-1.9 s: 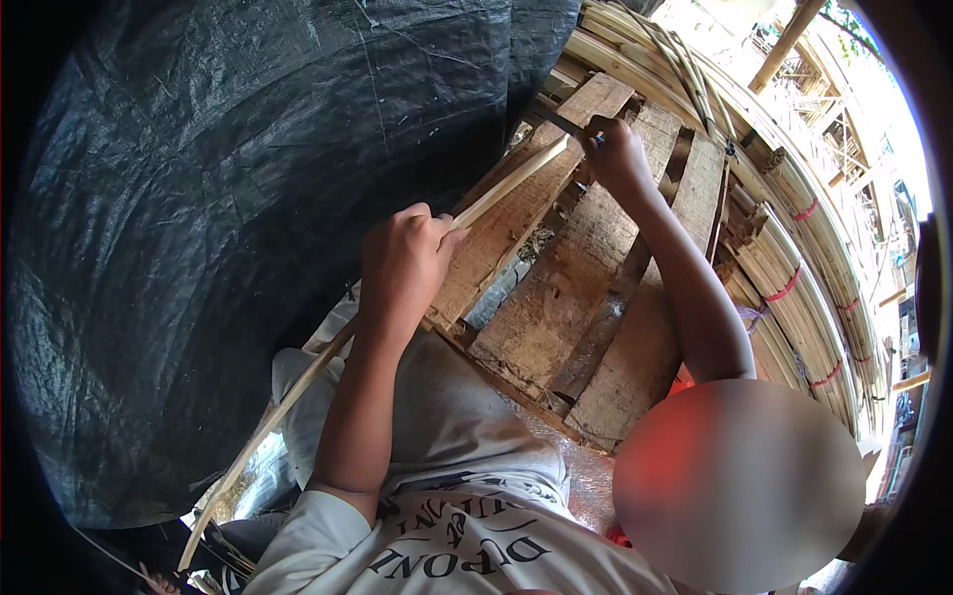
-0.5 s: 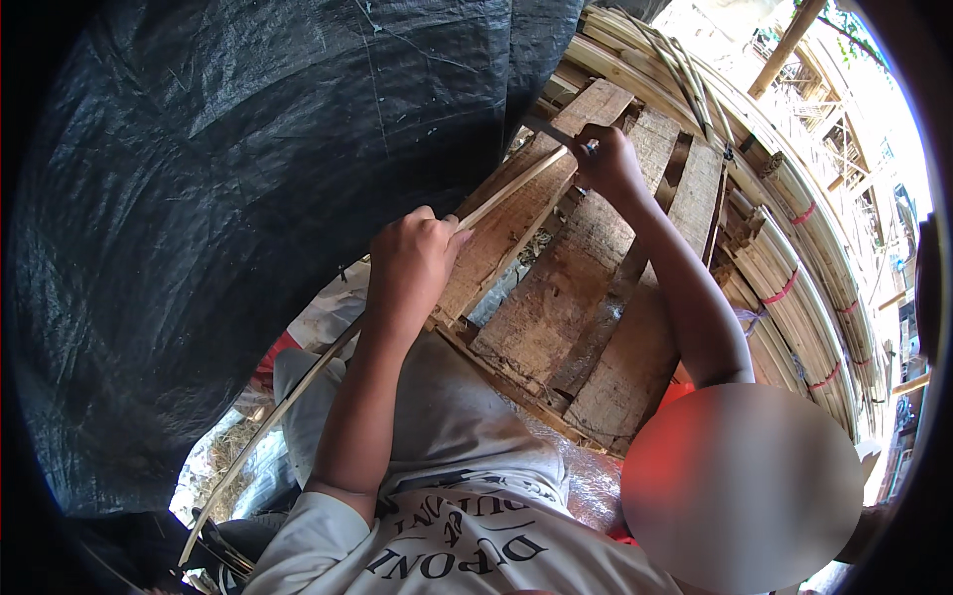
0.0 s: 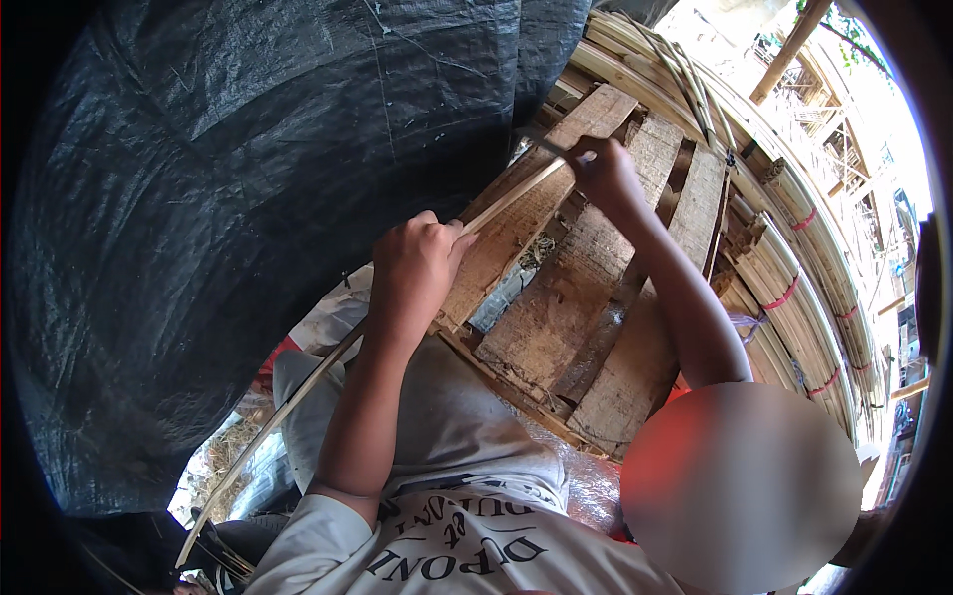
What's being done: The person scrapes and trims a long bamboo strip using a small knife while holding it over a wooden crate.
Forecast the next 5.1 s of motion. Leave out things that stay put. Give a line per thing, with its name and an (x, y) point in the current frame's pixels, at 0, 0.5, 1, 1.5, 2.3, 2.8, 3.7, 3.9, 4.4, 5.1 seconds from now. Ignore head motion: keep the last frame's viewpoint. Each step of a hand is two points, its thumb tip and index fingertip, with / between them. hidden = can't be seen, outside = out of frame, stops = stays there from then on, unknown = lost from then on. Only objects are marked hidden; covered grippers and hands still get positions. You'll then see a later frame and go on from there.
long bamboo strip: (380, 309) (373, 292) (361, 276) (358, 274) (363, 268) (348, 274) (348, 276) (345, 278) (346, 282) (347, 288)
small knife with blue handle: (566, 155) (516, 180) (528, 158) (520, 146) (586, 114) (534, 161) (551, 142) (527, 191) (541, 163) (545, 186)
left hand: (470, 237)/(456, 227) (456, 227)/(446, 214) (444, 213)/(435, 199) (444, 212)/(434, 201) (443, 203)/(431, 199) (420, 176)/(406, 179) (421, 178)/(408, 184) (421, 178)/(406, 182) (426, 182)/(409, 184) (428, 188)/(413, 192)
right hand: (569, 159)/(568, 156) (525, 176)/(520, 172) (535, 164)/(531, 161) (524, 150)/(523, 143) (586, 119)/(599, 120) (548, 161)/(546, 151) (567, 150)/(562, 140) (544, 184)/(537, 173) (558, 162)/(554, 153) (560, 182)/(557, 174)

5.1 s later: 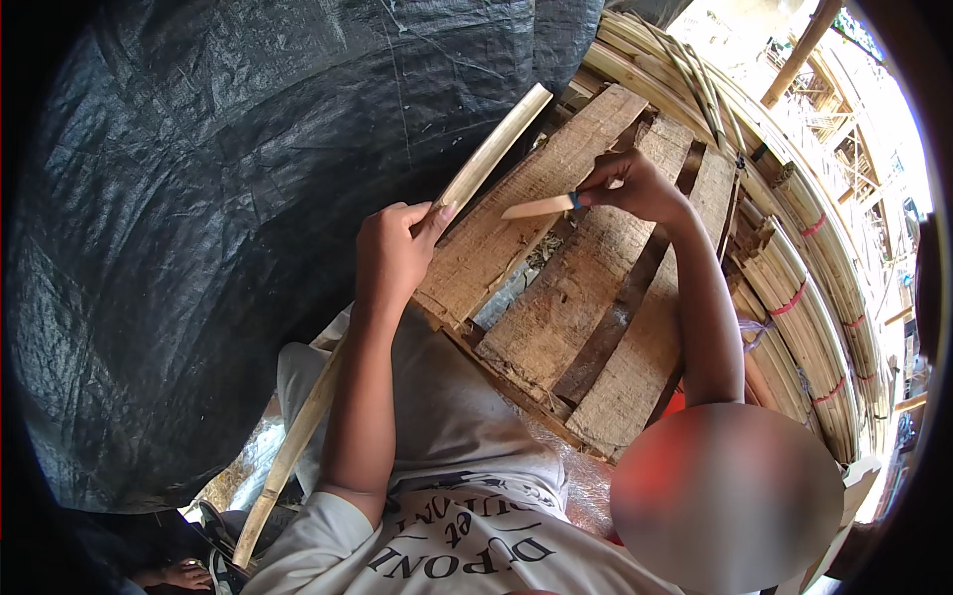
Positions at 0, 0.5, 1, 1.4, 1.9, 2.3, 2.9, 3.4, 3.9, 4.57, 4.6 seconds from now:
long bamboo strip: (369, 308) (369, 306) (370, 304) (366, 306) (367, 306) (372, 307) (371, 309) (389, 304) (399, 298) (385, 288) (384, 287)
small knife with blue handle: (567, 202) (549, 205) (588, 180) (537, 236) (575, 200) (656, 142) (666, 144) (599, 150) (603, 151) (566, 148) (573, 145)
left hand: (452, 206)/(435, 209) (455, 205)/(438, 207) (455, 201)/(439, 199) (450, 204)/(434, 200) (451, 206)/(436, 203) (460, 207)/(444, 204) (462, 212)/(444, 210) (481, 233)/(463, 225) (488, 237)/(470, 235) (475, 226)/(458, 227) (475, 225)/(458, 226)
right hand: (582, 198)/(579, 190) (571, 206)/(566, 194) (603, 181)/(601, 178) (559, 229)/(558, 218) (593, 199)/(590, 191) (664, 148)/(668, 146) (672, 149)/(677, 151) (603, 153)/(613, 144) (602, 155)/(601, 157) (580, 147)/(577, 147) (579, 147)/(575, 146)

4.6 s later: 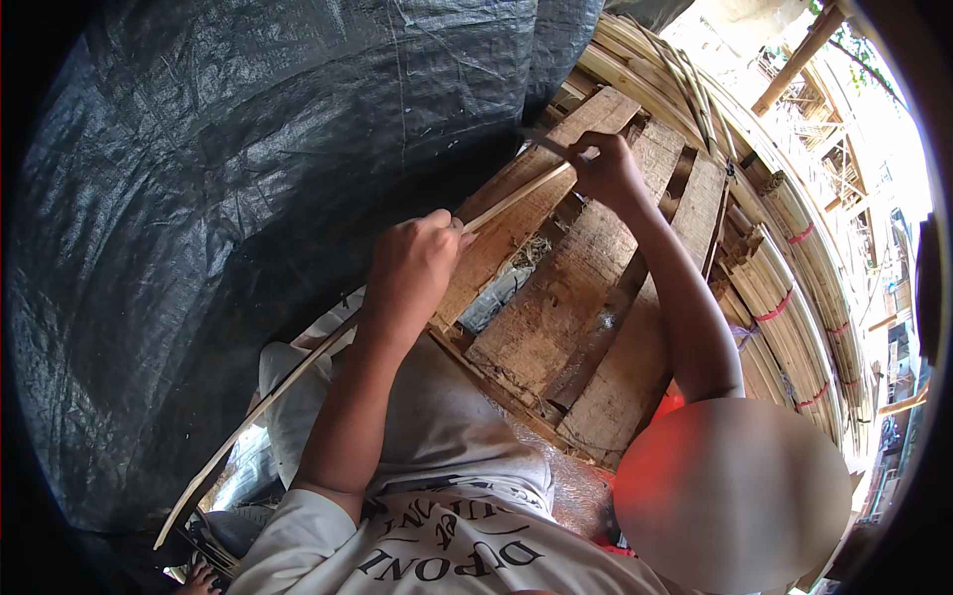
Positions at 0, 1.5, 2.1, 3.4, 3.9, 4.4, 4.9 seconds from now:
long bamboo strip: (377, 303) (374, 295) (371, 298) (383, 299) (429, 262) (464, 283) (522, 261)
small knife with blue handle: (567, 153) (562, 159) (547, 160) (654, 138) (657, 217) (712, 283) (695, 303)
left hand: (470, 238)/(452, 240) (464, 234)/(448, 232) (463, 233)/(448, 231) (375, 317)/(367, 296) (466, 288)/(490, 244) (507, 287)/(563, 267) (549, 276)/(604, 248)
right hand: (573, 155)/(569, 154) (569, 170)/(563, 165) (557, 173)/(549, 167) (649, 147)/(656, 128) (672, 238)/(655, 214) (724, 288)/(716, 275) (717, 302)/(710, 280)

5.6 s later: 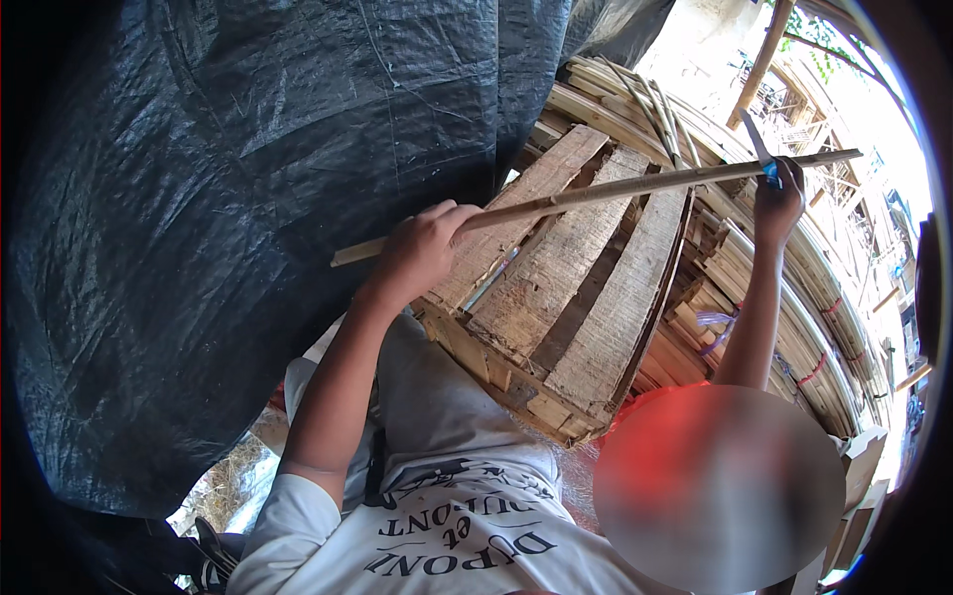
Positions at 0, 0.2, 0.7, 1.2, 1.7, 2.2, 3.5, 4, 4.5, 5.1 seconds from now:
long bamboo strip: (588, 195) (591, 175) (678, 145) (774, 179) (702, 194) (613, 243) (416, 249) (410, 244) (401, 239) (391, 239)
small knife with blue handle: (765, 159) (778, 209) (705, 147) (778, 198) (771, 273) (756, 271) (522, 176) hidden hidden hidden
left hand: (472, 240)/(483, 213) (475, 206)/(492, 188) (601, 203)/(597, 173) (608, 260)/(611, 200) (578, 274)/(581, 212) (574, 277)/(587, 205) (396, 242)/(397, 218) (483, 91)/(532, 73) (534, 126)/(559, 110) (502, 69)/(559, 74)
right hand: (767, 173)/(773, 153) (754, 186)/(773, 185) (681, 122)/(675, 140) (766, 182)/(767, 194) (771, 280)/(775, 287) (764, 276)/(761, 264) (525, 186)/(522, 174) (517, 169)/(520, 166) (520, 175)/(518, 168) (508, 172)/(504, 160)

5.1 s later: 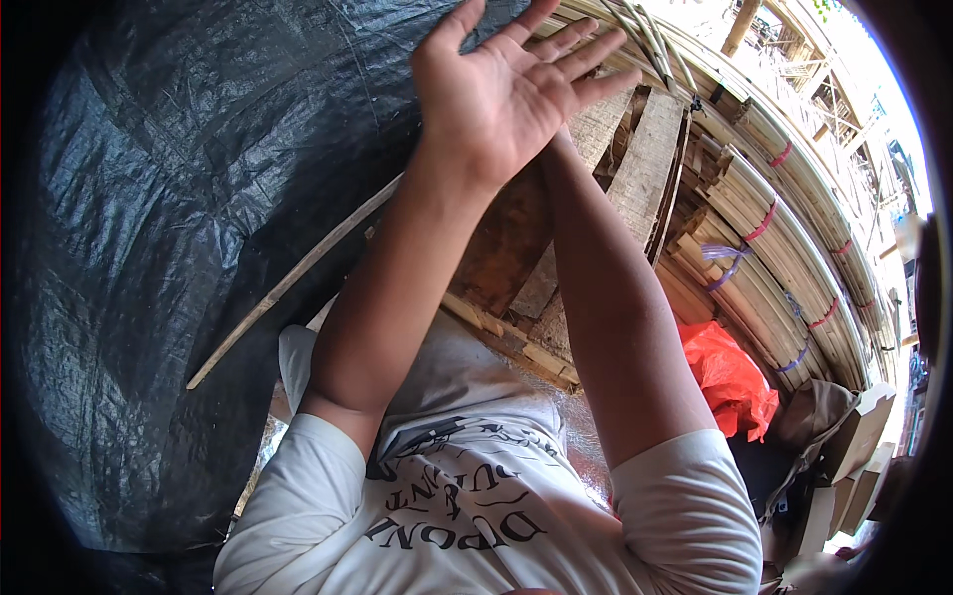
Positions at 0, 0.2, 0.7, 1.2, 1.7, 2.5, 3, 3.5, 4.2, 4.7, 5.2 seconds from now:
long bamboo strip: (380, 199) (377, 201) (393, 184) (399, 182) (403, 180) (396, 177) (404, 178) (409, 174) (405, 178) (393, 185) (393, 188)
small knife with blue handle: hidden (469, 107) (489, 107) (492, 107) (503, 103) (491, 100) (498, 105) (499, 106) (496, 104) (488, 109) (496, 106)
left hand: outside outside/(588, 2) (764, 46)/(747, 32) (796, 218)/(799, 159) (734, 230)/(733, 163) (739, 137)/(693, 66) (793, 174)/(790, 137) (727, 165)/(732, 122) (542, 238)/(496, 181) (718, 177)/(708, 114) (369, 142)/(361, 125)
right hand: (500, 109)/(493, 97) (501, 112)/(493, 100) (505, 113)/(494, 100) (511, 112)/(501, 103) (515, 113)/(501, 104) (526, 111)/(519, 97) (513, 111)/(500, 100) (509, 113)/(498, 101) (514, 112)/(510, 106) stops

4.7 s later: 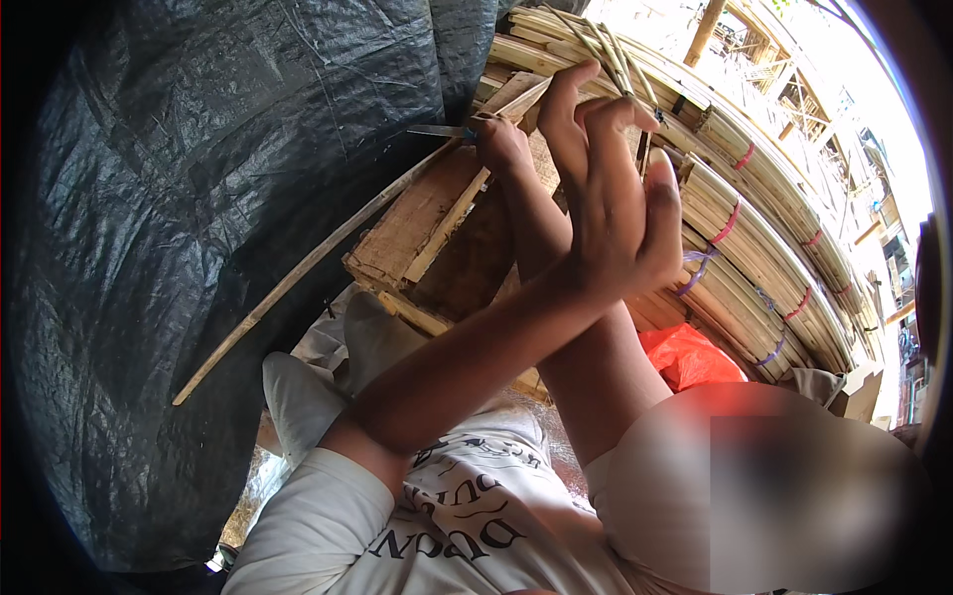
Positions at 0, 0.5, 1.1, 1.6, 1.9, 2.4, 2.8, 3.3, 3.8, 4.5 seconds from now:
long bamboo strip: (372, 207) (372, 210) (357, 240) (383, 260) (396, 262) (401, 261) stops
small knife with blue handle: (460, 132) (468, 129) (477, 132) (475, 170) (509, 163) (521, 161) (516, 165) (516, 164) (513, 170) (527, 162)
left hand: (658, 171)/(643, 113) (345, 164)/(338, 148) (329, 272)/(326, 261) (367, 278)/(361, 266) (379, 283)/(372, 274) (384, 286)/(376, 276) (382, 285)/(373, 274) (388, 283)/(378, 274) stops
right hand: (480, 130)/(475, 129) (484, 134)/(478, 132) (489, 132)/(478, 122) (476, 169)/(486, 168) (509, 165)/(514, 161) (529, 163)/(529, 159) (519, 166)/(523, 162) (518, 169)/(519, 170) (518, 175)/(517, 172) (528, 172)/(527, 169)

